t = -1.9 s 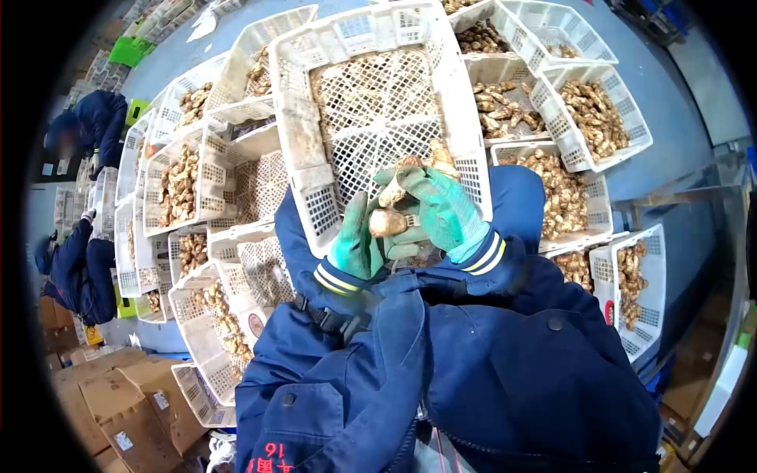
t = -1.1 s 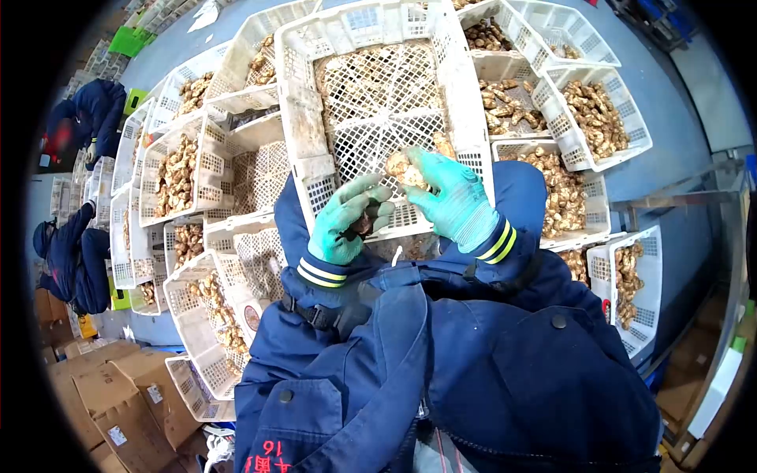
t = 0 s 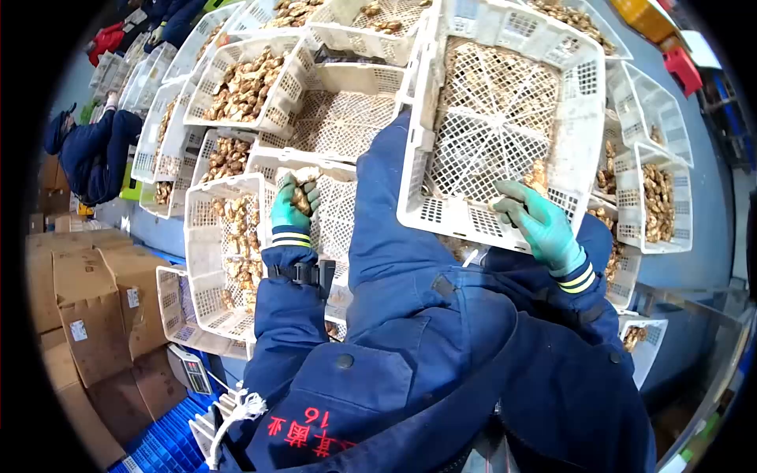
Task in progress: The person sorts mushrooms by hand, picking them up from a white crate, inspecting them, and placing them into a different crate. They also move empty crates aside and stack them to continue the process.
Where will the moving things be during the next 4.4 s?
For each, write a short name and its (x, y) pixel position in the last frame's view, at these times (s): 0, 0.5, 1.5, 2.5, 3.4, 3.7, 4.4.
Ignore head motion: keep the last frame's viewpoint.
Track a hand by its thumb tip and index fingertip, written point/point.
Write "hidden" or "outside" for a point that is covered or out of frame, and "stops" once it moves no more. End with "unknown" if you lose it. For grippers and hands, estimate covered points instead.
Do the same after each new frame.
white perforated plastic crate: (497, 124) (477, 125) (506, 132) (503, 133) (479, 123) (466, 116) (408, 113)
brown-capped mushroom: (303, 196) (321, 206) (457, 206) hidden hidden hidden hidden
left hand: (285, 179)/(297, 176) (284, 188)/(328, 176) (438, 197)/(467, 181) (225, 237)/(212, 223) (416, 178)/(436, 174) (397, 182)/(416, 173) (388, 188)/(404, 173)
right hand: (512, 211)/(500, 187) (467, 198)/(454, 177) (483, 212)/(466, 157) (550, 182)/(549, 168) (494, 191)/(494, 184) (492, 204)/(493, 199) (472, 174)/(466, 161)

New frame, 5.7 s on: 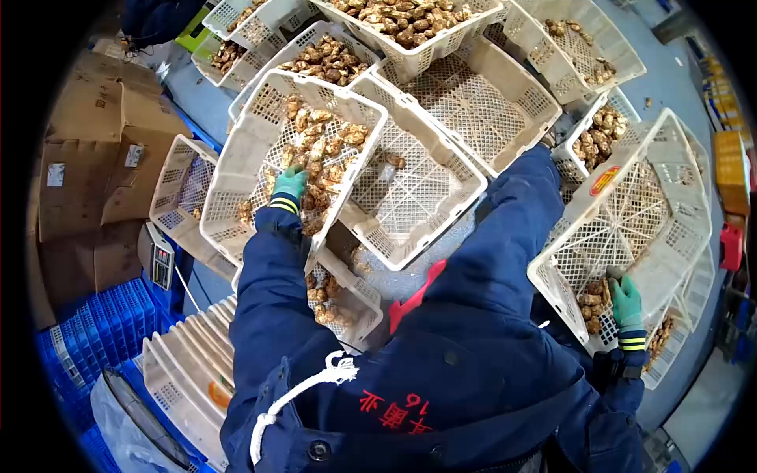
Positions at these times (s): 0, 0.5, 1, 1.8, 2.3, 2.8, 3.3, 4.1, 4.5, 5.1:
white perforated plastic crate: (627, 225) (619, 215) (618, 218) (616, 217) (618, 212) (621, 223) (634, 243) (628, 237) stops
long pale mushroom: hidden hidden hidden hidden hidden hidden hidden hidden (630, 297) (614, 279)
left hand: (306, 173)/(303, 166) (322, 176)/(309, 164) (289, 164)/(306, 141) (323, 148)/(310, 131) (337, 146)/(331, 134) (325, 148)/(333, 127) (538, 210)/(542, 189) (606, 286)/(606, 275) (616, 305)/(613, 287) (613, 302)/(612, 302)
right hand: (614, 282)/(611, 270) (607, 283)/(604, 273) (601, 273)/(597, 262) (600, 276)/(595, 266) (602, 279)/(600, 270) (605, 279)/(601, 268) (639, 306)/(641, 295) (591, 285)/(603, 275) (652, 292)/(635, 270) (656, 308)/(645, 288)

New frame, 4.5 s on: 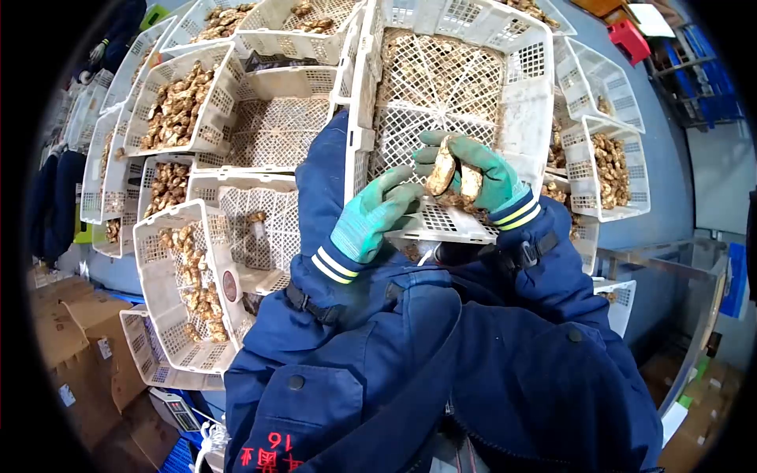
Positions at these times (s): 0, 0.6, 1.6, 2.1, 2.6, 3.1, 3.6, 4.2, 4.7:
long pale mushroom: (441, 168) (381, 176) (391, 187) (391, 192) (411, 200) (394, 190) (378, 196) (191, 73) hidden
long pale mushroom: (471, 181) (493, 186) (489, 194) (472, 182) (442, 193) (422, 179) (461, 160) (454, 177) (409, 174)
left hand: (407, 195)/(417, 176) (398, 196)/(421, 192) (367, 178)/(413, 168) (384, 190)/(412, 172) (428, 210)/(440, 189) (411, 194)/(417, 178) (359, 170)/(396, 166) (183, 93)/(202, 86) (394, 188)/(414, 156)
right hand: (459, 141)/(426, 139) (500, 148)/(469, 142) (493, 156)/(462, 144) (494, 147)/(452, 142) (470, 162)/(417, 151) (438, 176)/(421, 149) (486, 148)/(456, 138) (466, 163)/(444, 149) (454, 163)/(421, 143)

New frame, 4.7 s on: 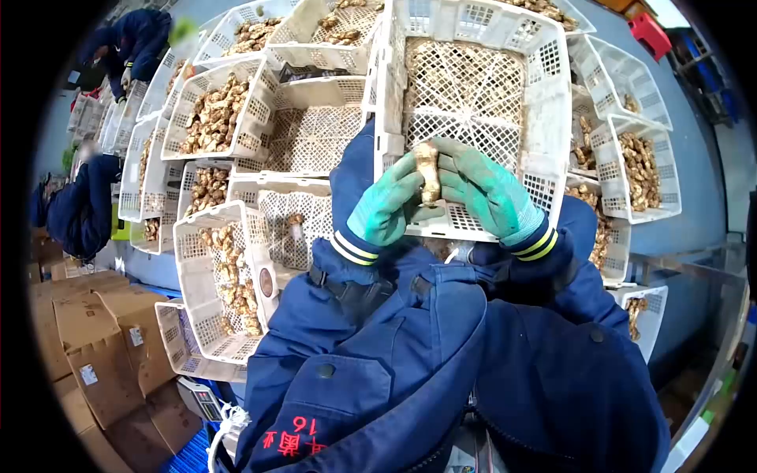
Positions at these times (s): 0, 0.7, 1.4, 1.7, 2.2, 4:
knobby cream mushroom: hidden (490, 195) (462, 166) (436, 179) (423, 178) hidden
thick tan mushroom: hidden hidden hidden hidden (495, 191) (472, 175)
left hand: (412, 184)/(433, 156) (209, 210)/(236, 176) (430, 184)/(460, 184) (418, 179)/(442, 156) (425, 185)/(432, 157) (229, 154)/(242, 132)
right hand: (465, 160)/(437, 143) (498, 182)/(490, 166) (470, 169)/(469, 147) (478, 181)/(469, 157) (500, 203)/(501, 179) (487, 194)/(478, 172)

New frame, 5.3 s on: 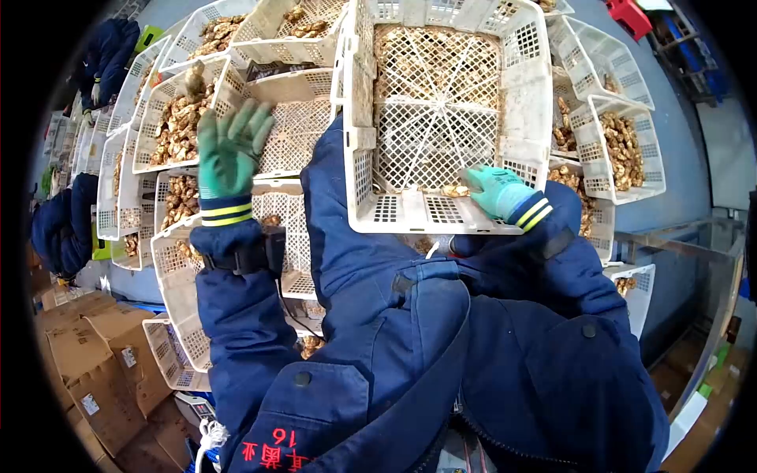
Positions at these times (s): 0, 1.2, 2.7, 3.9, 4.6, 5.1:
small pale mushroom: (451, 190) (387, 196) (356, 181) (257, 222) (267, 215) (273, 222)
brown-capped mushroom: hidden (472, 191) (473, 167) (448, 180) (449, 180) (450, 187)
left hand: (217, 120)/(250, 105) (362, 183)/(401, 164) (361, 197)/(363, 160) (243, 221)/(251, 200) (286, 219)/(239, 186) (272, 233)/(271, 204)
right hand: (469, 189)/(465, 172) (477, 193)/(474, 177) (466, 173)/(461, 162) (461, 181)/(432, 168) (458, 178)/(435, 166) (460, 179)/(439, 175)

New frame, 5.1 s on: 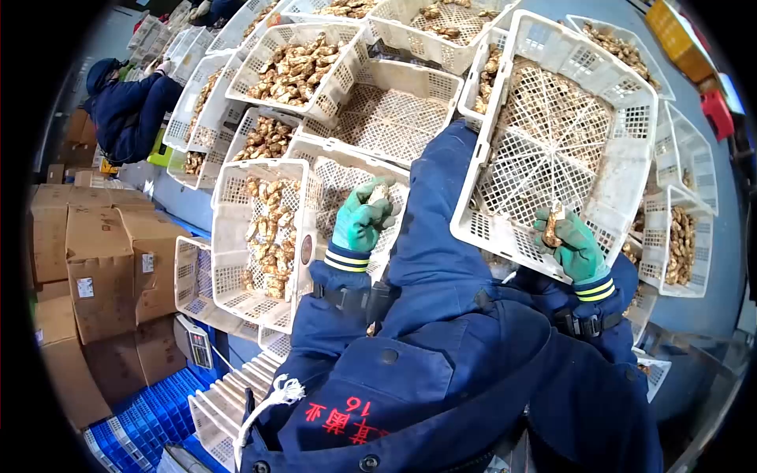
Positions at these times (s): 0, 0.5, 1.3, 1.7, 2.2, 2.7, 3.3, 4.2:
small pale mushroom: (378, 196) (387, 198) (245, 141) hidden hidden hidden hidden hidden
brown-capped mushroom: (554, 227) (553, 228) (551, 227) (536, 212) (527, 207) (514, 222) (495, 206) hidden
left hand: (380, 206)/(386, 179) (377, 188)/(390, 165) (218, 150)/(243, 141) (459, 200)/(477, 202) (522, 225)/(522, 193) (518, 224)/(518, 209) (494, 209)/(503, 197) (356, 94)/(393, 90)
right hand: (566, 224)/(546, 214) (564, 225)/(545, 213) (562, 221)/(544, 214) (535, 228)/(544, 175) (544, 228)/(539, 189) (530, 236)/(525, 212) (581, 211)/(568, 193) (565, 255)/(565, 254)

